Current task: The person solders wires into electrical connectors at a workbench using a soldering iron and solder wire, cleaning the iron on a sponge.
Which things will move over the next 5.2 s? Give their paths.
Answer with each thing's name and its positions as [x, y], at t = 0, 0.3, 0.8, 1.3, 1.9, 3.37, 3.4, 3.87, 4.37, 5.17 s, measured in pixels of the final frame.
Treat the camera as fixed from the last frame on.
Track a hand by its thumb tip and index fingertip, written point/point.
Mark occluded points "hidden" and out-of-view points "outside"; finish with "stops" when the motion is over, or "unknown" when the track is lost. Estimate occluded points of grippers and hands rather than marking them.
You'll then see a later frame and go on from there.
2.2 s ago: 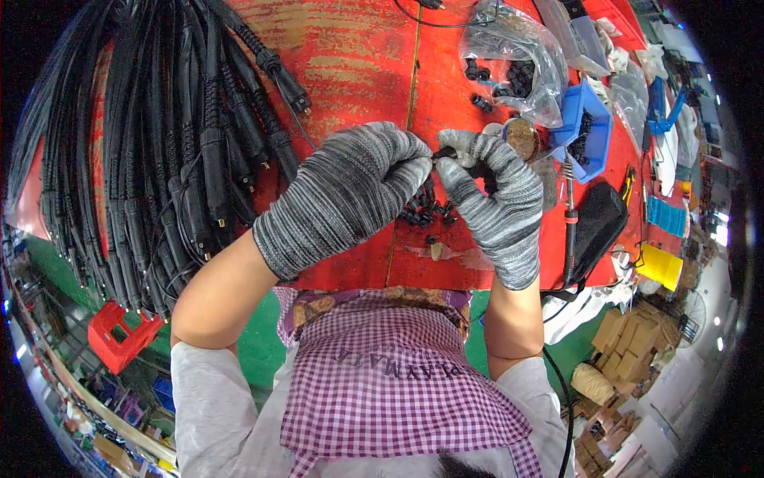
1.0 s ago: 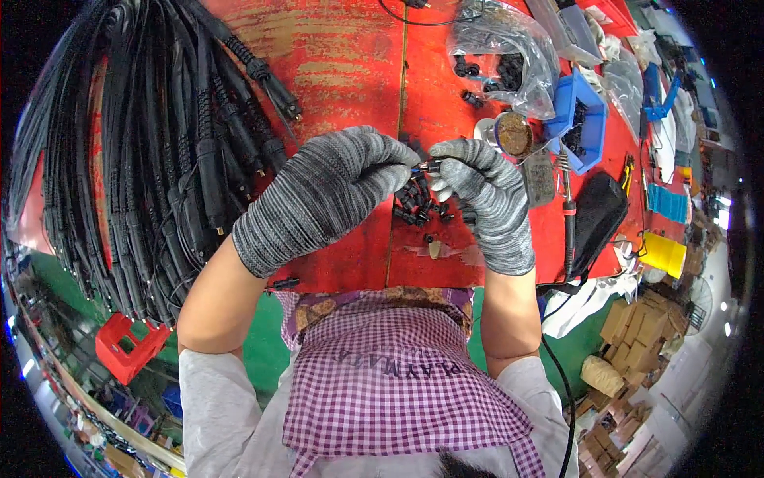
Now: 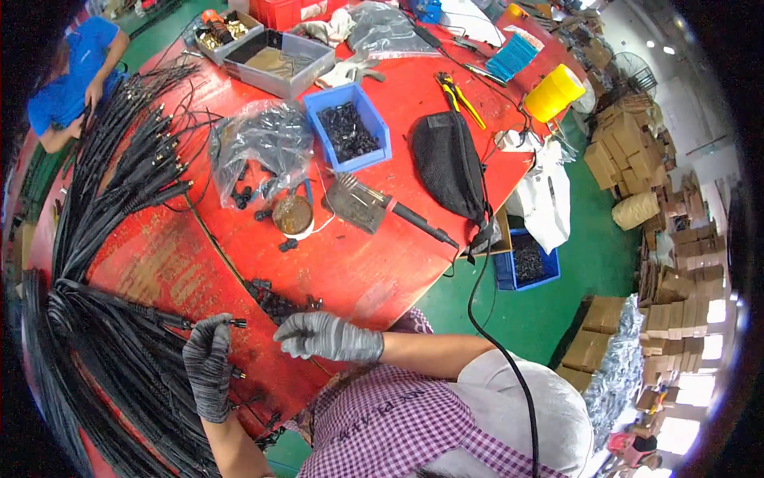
black connector on thin cable: [238, 323] [245, 311] [246, 310] hidden hidden [228, 297] [232, 295] [217, 301] [236, 296] [237, 301]
left hand: [223, 331]/[226, 320] [233, 326]/[232, 315] [235, 326]/[233, 315] [249, 292]/[251, 288] [247, 291]/[244, 284] [224, 308]/[226, 305] [224, 306]/[227, 305] [212, 308]/[214, 304] [222, 312]/[225, 306] [229, 315]/[230, 306]
right hand: [287, 346]/[278, 341] [255, 323]/[245, 306] [254, 316]/[247, 305] [295, 303]/[284, 287] [339, 390]/[336, 381] [482, 250]/[479, 243] [480, 251]/[477, 243] [475, 248]/[469, 238] [466, 263]/[463, 259] [354, 138]/[344, 127]

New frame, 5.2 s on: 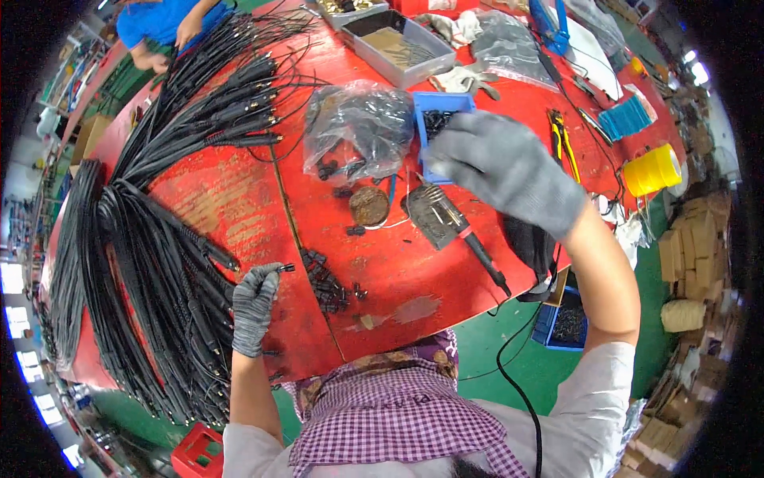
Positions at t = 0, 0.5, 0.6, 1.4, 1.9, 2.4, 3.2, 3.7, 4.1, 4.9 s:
black connector on thin cable: [288, 268] [309, 273] [310, 269] [301, 267] [286, 268] [287, 271] [285, 271] [290, 271] [291, 275] [276, 293]
blue-handled cutting pliers: [392, 188] [392, 188] [392, 188] [392, 188] [392, 188] [385, 171] [325, 137] [387, 373] [401, 373] [399, 281]
clear plastic bag of black connectors: [358, 129] [358, 129] [358, 129] [364, 114] [338, 120] [354, 123] stops
left hand: [276, 277]/[280, 269] [293, 283]/[296, 275] [294, 280]/[296, 272] [285, 277]/[288, 269] [270, 280]/[274, 270] [270, 284]/[273, 276] [269, 285]/[272, 277] [273, 283]/[276, 276] [275, 284]/[277, 277] [258, 297]/[267, 289]
right hand: [453, 167]/[447, 153] [367, 163]/[355, 142] [360, 156]/[350, 131] [362, 159]/[360, 156] [366, 145]/[346, 138] [381, 168]/[365, 159] [358, 192]/[325, 175] [392, 375]/[380, 358] [401, 369]/[404, 369] [354, 306]/[333, 321]

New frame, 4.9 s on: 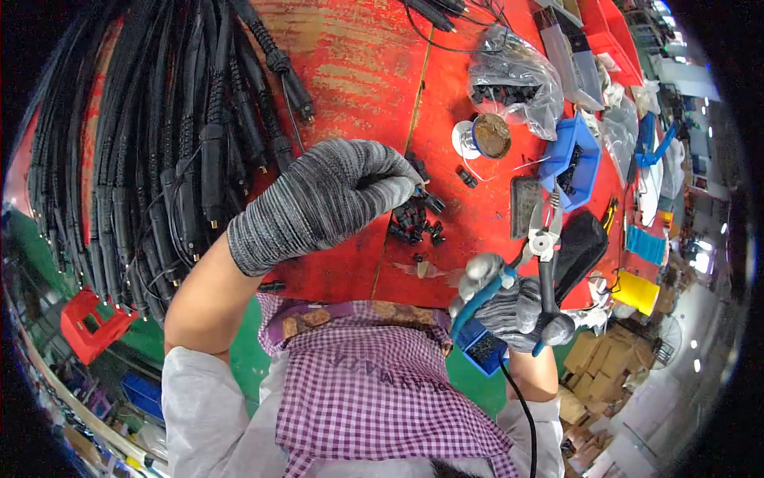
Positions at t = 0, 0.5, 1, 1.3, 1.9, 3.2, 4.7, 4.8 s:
black connector on thin cable: [433, 203] [426, 217] [422, 228] [422, 228] [418, 227] [420, 230] [394, 217] [394, 220]
blue-handled cutting pliers: [537, 263] [475, 246] [456, 234] [455, 234] [451, 230] [455, 234] [379, 114] [375, 116]
left hand: [397, 192]/[407, 186] [391, 204]/[400, 195] [389, 211]/[398, 201] [391, 214]/[401, 205] [394, 215]/[409, 204] [390, 213]/[406, 203] [354, 211]/[371, 198] [356, 211]/[373, 198]
right hand: [518, 271]/[471, 272] [472, 301]/[475, 267] [474, 281]/[475, 261] [473, 279]/[472, 256] [468, 273]/[461, 232] [470, 266]/[478, 250] [387, 146]/[403, 109] [383, 147]/[397, 110]

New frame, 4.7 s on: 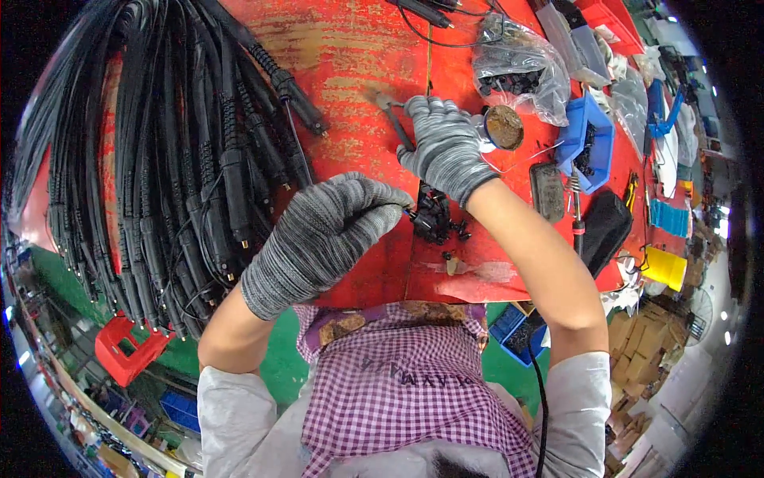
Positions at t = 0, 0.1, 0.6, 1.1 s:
black connector on thin cable: [421, 221] [422, 224] [452, 204] [459, 207]
blue-handled cutting pliers: [396, 117] [392, 120] [420, 123] [420, 123]
left hand: [382, 218]/[398, 204] [384, 218]/[399, 204] [417, 202]/[434, 186] [419, 210]/[435, 196]
right hand: [409, 148]/[420, 110] [405, 150]/[414, 111] [462, 238]/[463, 190] [459, 221]/[466, 201]

